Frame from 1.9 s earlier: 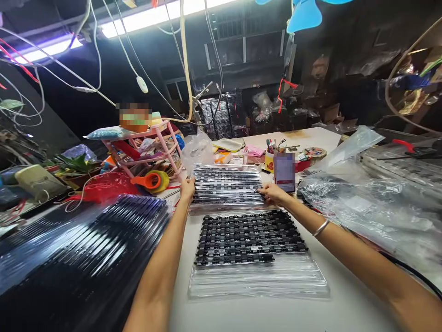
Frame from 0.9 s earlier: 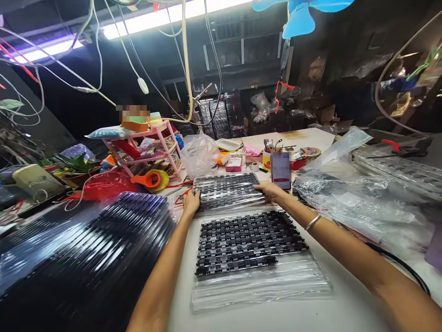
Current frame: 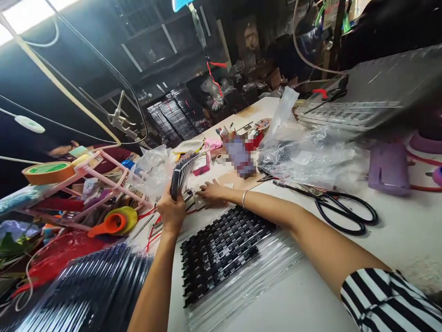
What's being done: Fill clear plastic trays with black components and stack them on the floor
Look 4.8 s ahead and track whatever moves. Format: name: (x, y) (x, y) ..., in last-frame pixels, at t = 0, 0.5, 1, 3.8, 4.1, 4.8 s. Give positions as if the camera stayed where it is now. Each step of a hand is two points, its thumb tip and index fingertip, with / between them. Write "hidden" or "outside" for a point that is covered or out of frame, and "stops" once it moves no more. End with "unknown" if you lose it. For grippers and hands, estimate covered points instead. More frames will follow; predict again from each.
clear plastic tray of black components: (182, 175) (186, 179) (184, 196) (195, 199) stops
left hand: (165, 190)/(160, 181) (170, 195)/(165, 182) (179, 200)/(178, 184) unknown
right hand: (191, 206)/(184, 196) (189, 186)/(191, 180) (193, 185)/(192, 180) (213, 211)/(215, 213) (260, 244)/(268, 250) (221, 193)/(222, 192)

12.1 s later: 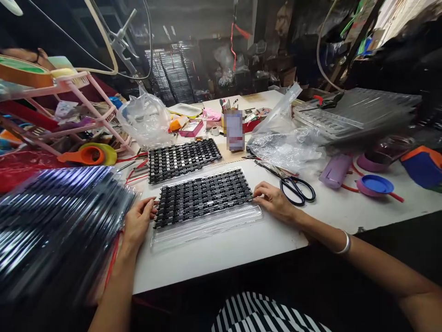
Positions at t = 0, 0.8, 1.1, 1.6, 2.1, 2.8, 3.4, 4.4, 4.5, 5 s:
row of black components: hidden hidden (186, 170) (189, 166) (186, 216) (183, 221) (183, 221) hidden hidden hidden
row of black components: hidden hidden hidden hidden hidden (172, 171) (176, 168) (188, 224) (187, 223) hidden
left hand: (142, 201)/(144, 198) (142, 178)/(142, 180) (164, 172)/(162, 170) (169, 171)/(169, 173) (155, 228)/(159, 237) (152, 176)/(151, 176) (160, 177)/(158, 176) (160, 236)/(162, 242) (159, 238)/(161, 244) (156, 172)/(154, 170)
right hand: (241, 199)/(241, 201) (191, 171)/(190, 174) (181, 169)/(184, 172) (188, 167)/(189, 171) (192, 217)/(192, 223) (167, 170)/(167, 173) (171, 173)/(173, 175) (201, 199)/(206, 203) (194, 185)/(198, 190) (181, 166)/(182, 167)

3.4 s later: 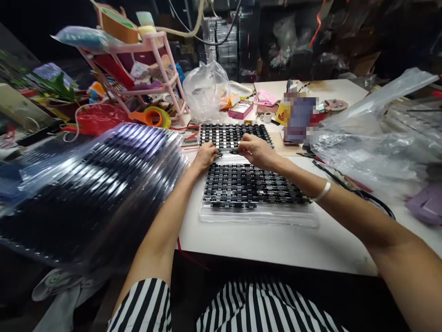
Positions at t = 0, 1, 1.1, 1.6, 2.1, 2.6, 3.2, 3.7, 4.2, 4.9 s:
row of black components: (227, 151) (237, 210) (237, 210) hidden hidden hidden hidden hidden hidden hidden
row of black components: hidden hidden hidden (229, 150) (231, 148) (284, 208) (283, 211) hidden hidden hidden
left hand: (207, 156)/(204, 155) (210, 214)/(209, 220) (209, 215)/(209, 220) (205, 151)/(203, 148) (206, 154)/(205, 151) (229, 176)/(227, 178) (254, 212)/(255, 218) (260, 213)/(260, 220) (254, 213)/(254, 219) (224, 186)/(225, 188)
right hand: (227, 155)/(227, 158) (258, 190)/(261, 197) (251, 174)/(253, 180) (230, 150)/(230, 152) (237, 145)/(236, 150) (293, 205)/(291, 213) (281, 206)/(279, 212) (271, 159)/(269, 163) (251, 148)/(250, 150) (290, 212)/(290, 222)

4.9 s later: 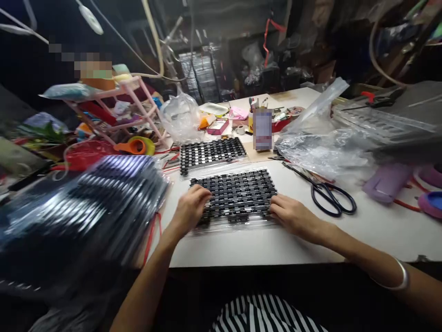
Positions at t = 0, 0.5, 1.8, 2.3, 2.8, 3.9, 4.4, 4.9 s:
left hand: (196, 196)/(198, 198) (176, 172)/(175, 168) (158, 218)/(166, 218) (167, 221)/(177, 225) (169, 228)/(178, 224) (167, 228)/(176, 226) (177, 232)/(177, 217) (180, 239)/(175, 217)
right hand: (258, 211)/(261, 220) (251, 206)/(253, 212) (214, 209)/(212, 211) (206, 219)/(209, 223) (209, 220)/(210, 227) (190, 255)/(179, 226) (196, 222)/(189, 202) (184, 150)/(184, 146)

